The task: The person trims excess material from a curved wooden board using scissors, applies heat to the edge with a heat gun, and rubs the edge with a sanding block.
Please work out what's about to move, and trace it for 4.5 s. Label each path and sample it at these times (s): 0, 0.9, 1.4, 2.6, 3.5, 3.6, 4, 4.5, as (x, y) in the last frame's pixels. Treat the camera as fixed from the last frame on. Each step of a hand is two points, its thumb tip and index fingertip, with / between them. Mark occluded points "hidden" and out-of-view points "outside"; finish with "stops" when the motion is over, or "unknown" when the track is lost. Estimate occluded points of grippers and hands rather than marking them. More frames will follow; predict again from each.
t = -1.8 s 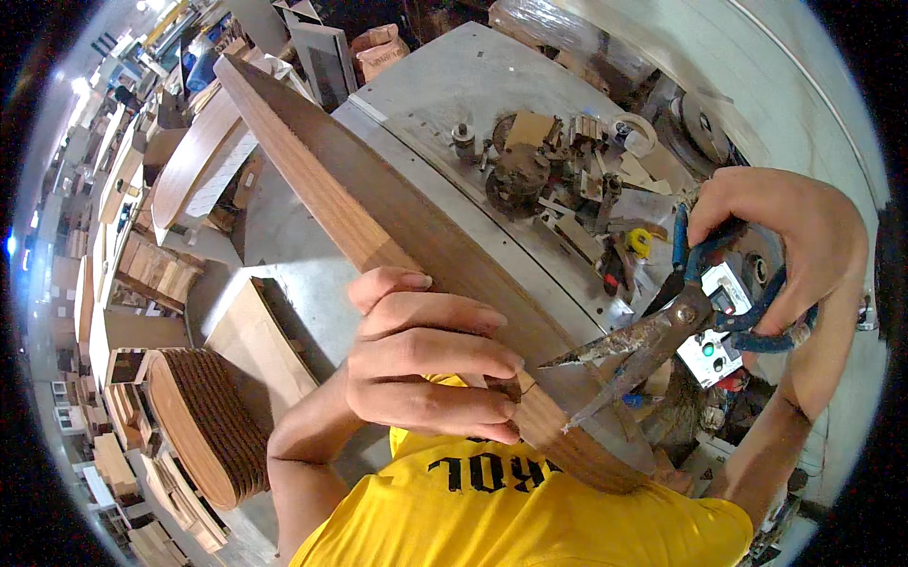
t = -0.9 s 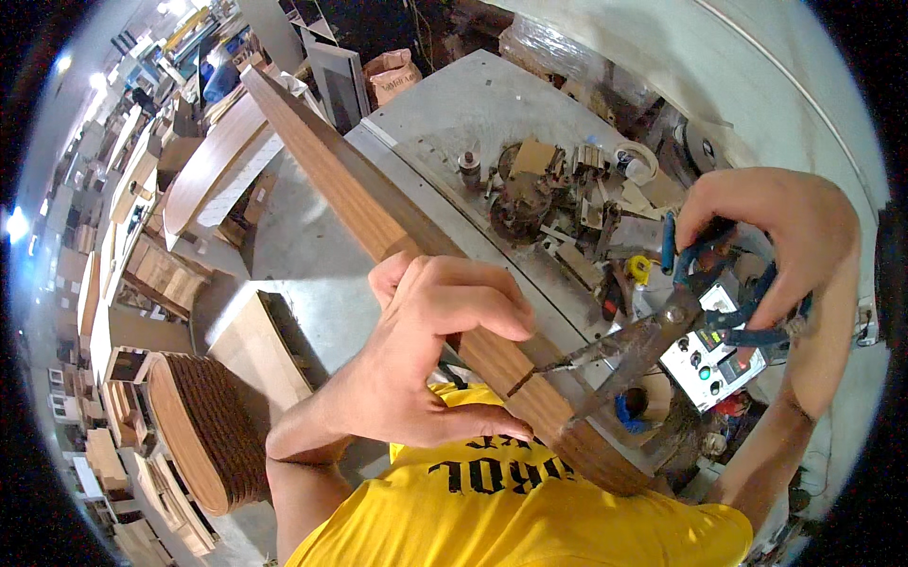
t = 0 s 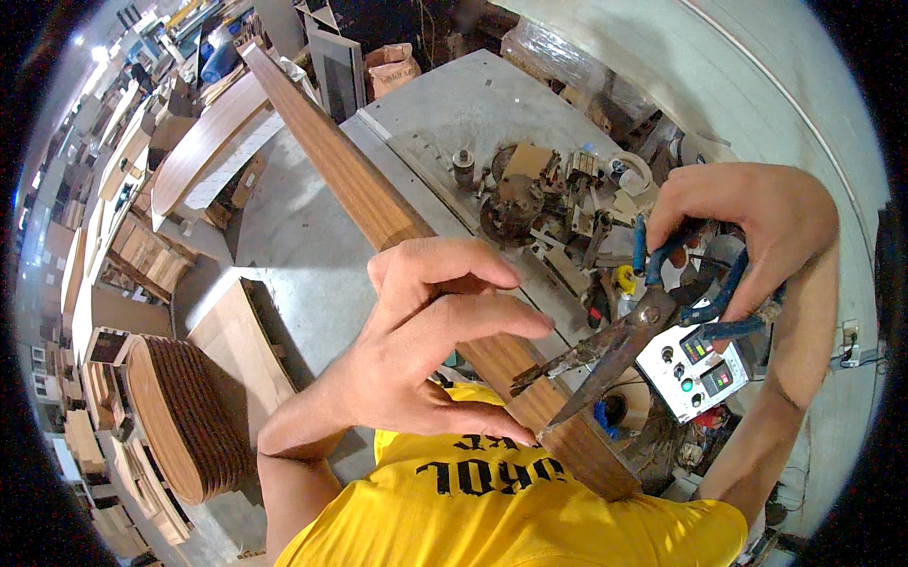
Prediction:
oval wooden board: (423, 248) (400, 250) (407, 249) (408, 249) (402, 248) (406, 249) (403, 247) (402, 241)
blue-handled scissors: (650, 315) (616, 336) (626, 343) (629, 344) (634, 349) (635, 351) (637, 349) (646, 344)
left hand: (526, 433)/(535, 323) (519, 433)/(526, 301) (523, 438)/(529, 333) (528, 440)/(546, 360) (525, 442)/(543, 328) (530, 443)/(545, 320) (528, 448)/(538, 322) (531, 445)/(544, 317)
right hand: (722, 335)/(660, 249) (707, 356)/(635, 275) (721, 354)/(640, 268) (715, 370)/(643, 276) (715, 371)/(657, 286) (716, 383)/(660, 290) (715, 376)/(664, 281) (722, 364)/(684, 275)

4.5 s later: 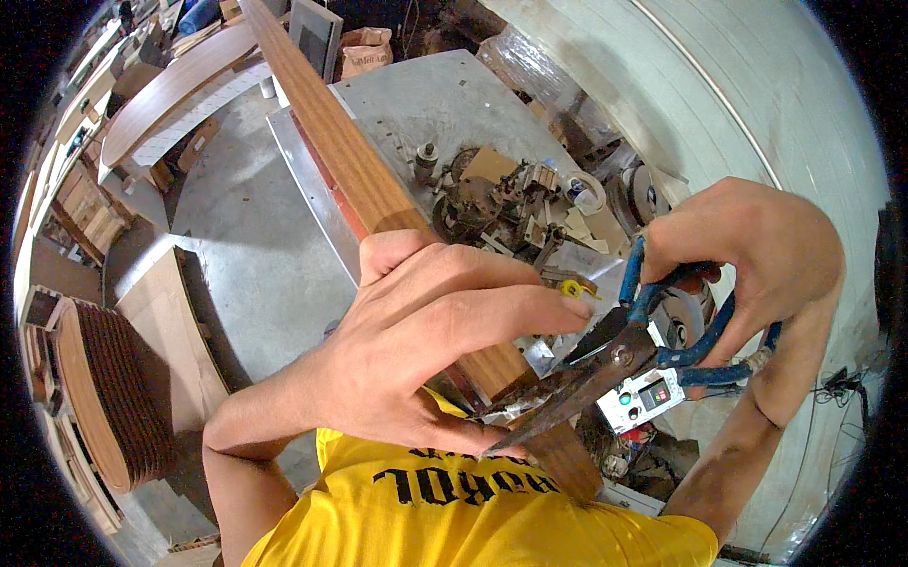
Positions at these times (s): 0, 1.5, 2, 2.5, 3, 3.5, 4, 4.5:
oval wooden board: (394, 224) (399, 221) (402, 218) (413, 222) (485, 233) (481, 237) (439, 275) (400, 313)
blue-handled scissors: (624, 354) (631, 358) (631, 354) (704, 278) (734, 465) (498, 512) (440, 518) (371, 477)
left hand: (513, 449)/(547, 320) (523, 445)/(555, 315) (522, 438)/(555, 304) (507, 434)/(550, 289) (528, 362)/(572, 297) (561, 300)/(614, 281) (497, 363)/(555, 352) (462, 396)/(520, 380)
right hand: (692, 376)/(666, 294) (705, 357)/(682, 278) (701, 356)/(684, 283) (745, 360)/(753, 245) (690, 536)/(761, 467) (521, 544)/(512, 524) (429, 522)/(431, 495) (311, 496)/(373, 450)

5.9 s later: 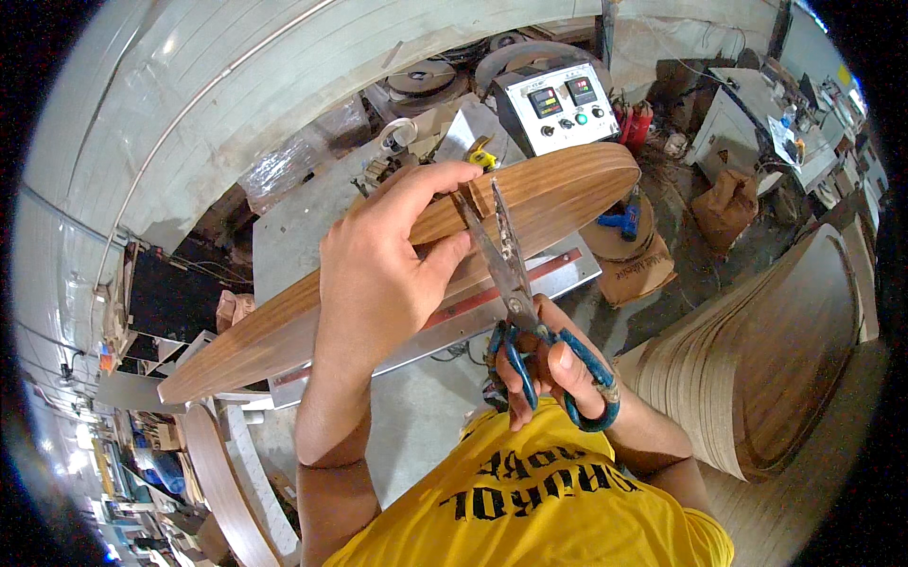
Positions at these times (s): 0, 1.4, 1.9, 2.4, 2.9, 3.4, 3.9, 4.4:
oval wooden board: (418, 266) (427, 258) stops
blue-handled scissors: (519, 305) (512, 294) (507, 292) stops
left hand: (466, 233)/(468, 175) (464, 236)/(467, 178) (468, 242)/(462, 183) (471, 250)/(447, 172) (469, 250)/(438, 170) stops
right hand: (560, 348)/(507, 334) (546, 340)/(499, 317) (515, 347)/(511, 323) (516, 348)/(508, 322) (514, 349)/(509, 326) (507, 353)/(511, 326) (499, 354)/(507, 329) (497, 352)/(508, 333)

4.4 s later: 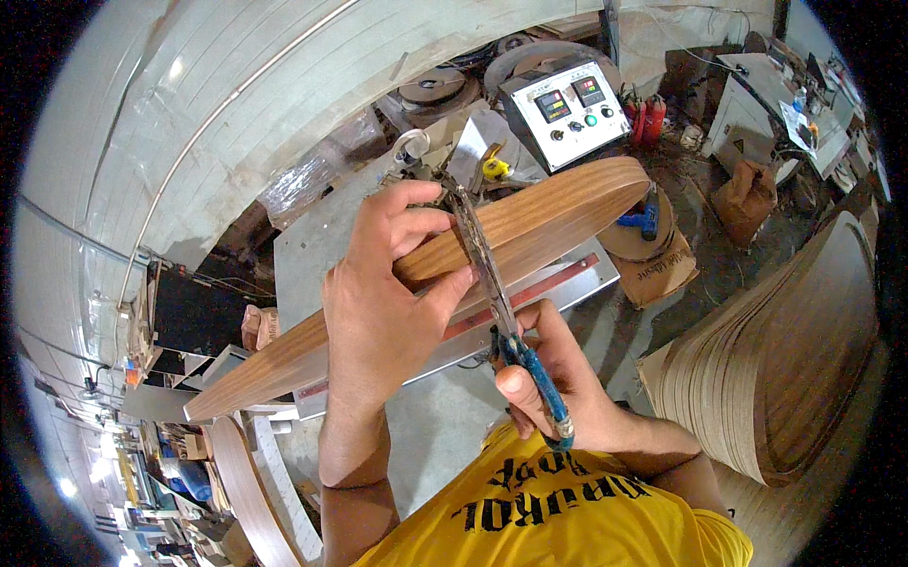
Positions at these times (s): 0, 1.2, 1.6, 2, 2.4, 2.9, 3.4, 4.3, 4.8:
oval wooden board: (428, 276) (420, 293) (410, 301) (437, 320) (442, 318) (435, 305) (431, 274) (420, 269) (423, 275)
blue-handled scissors: (505, 316) (707, 287) (703, 297) (722, 303) (722, 294) (773, 280) (722, 266) (556, 342) (529, 335)
left hand: (468, 266)/(429, 194) (491, 266)/(465, 212) (507, 281)/(481, 236) (533, 348)/(502, 300) (536, 357)/(503, 314) (518, 344)/(503, 290) (473, 268)/(452, 204) (458, 233)/(440, 176) (467, 253)/(456, 196)
right hand: (496, 376)/(513, 352) (724, 292)/(703, 261) (739, 292)/(701, 288) (743, 296)/(718, 289) (747, 292)/(721, 287) (759, 280)/(741, 267) (762, 277)/(705, 249) (583, 406)/(556, 351) (566, 389)/(530, 355)

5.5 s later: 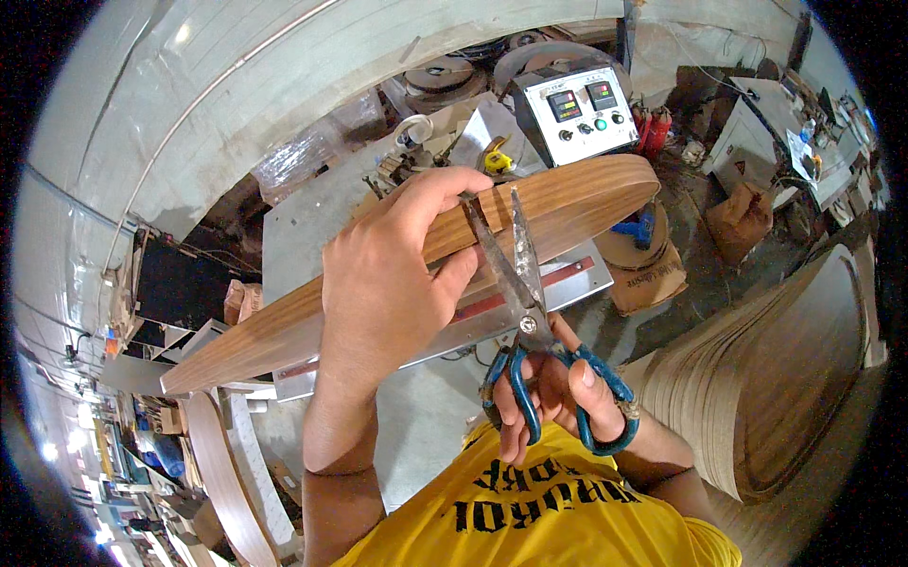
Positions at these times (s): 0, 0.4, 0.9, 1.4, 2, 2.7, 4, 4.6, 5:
left hand: (471, 250)/(476, 189) (473, 255)/(481, 189) (474, 258)/(479, 191) (475, 263)/(483, 198) (475, 268)/(483, 203) (474, 269)/(452, 190) (476, 267)/(451, 190) (476, 265)/(450, 189) (484, 259)/(449, 181)
right hand: (589, 370)/(515, 344) (583, 362)/(513, 337) (552, 370)/(518, 331) (529, 366)/(522, 334) (527, 367)/(522, 334) (519, 372)/(526, 334) (512, 370)/(524, 344) (509, 367)/(523, 343) (541, 384)/(545, 335)

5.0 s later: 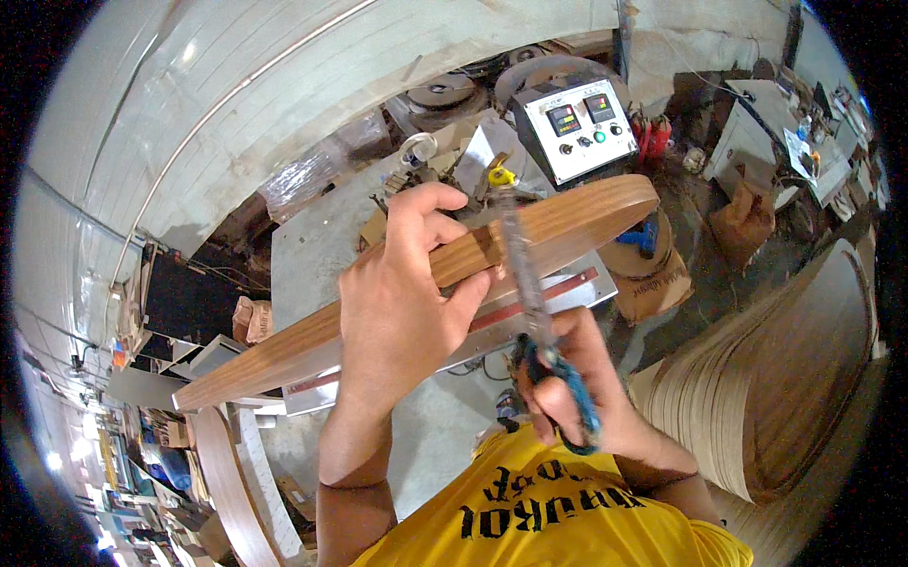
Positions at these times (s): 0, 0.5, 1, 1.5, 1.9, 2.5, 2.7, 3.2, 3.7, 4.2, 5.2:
oval wooden board: (433, 283) (431, 282) (425, 273) (496, 252) (456, 233) (453, 247) (466, 228) (494, 228) (485, 215) (489, 224) (455, 340)
blue-handled scissors: (538, 326) (743, 345) (721, 312) (636, 343) (729, 359) (740, 349) (726, 276) (535, 146) (493, 212) (523, 201) hidden
left hand: (485, 273)/(449, 200) (501, 252)/(481, 201) (487, 242)/(472, 193) (481, 203)/(463, 158) (382, 140)/(377, 122) (393, 135)/(387, 122) (412, 151)/(394, 132) (429, 261)/(369, 229) (440, 253)/(398, 225) (423, 249)/(382, 222) (318, 240)/(294, 240)
right hand: (542, 389)/(546, 344) (769, 359)/(730, 299) (737, 318)/(707, 294) (607, 367)/(637, 334) (708, 377)/(742, 374) (721, 365)/(749, 368) (709, 303)/(743, 288) (560, 165)/(554, 135) (506, 220)/(501, 196) (526, 231)/(530, 214) (621, 254)/(618, 261)

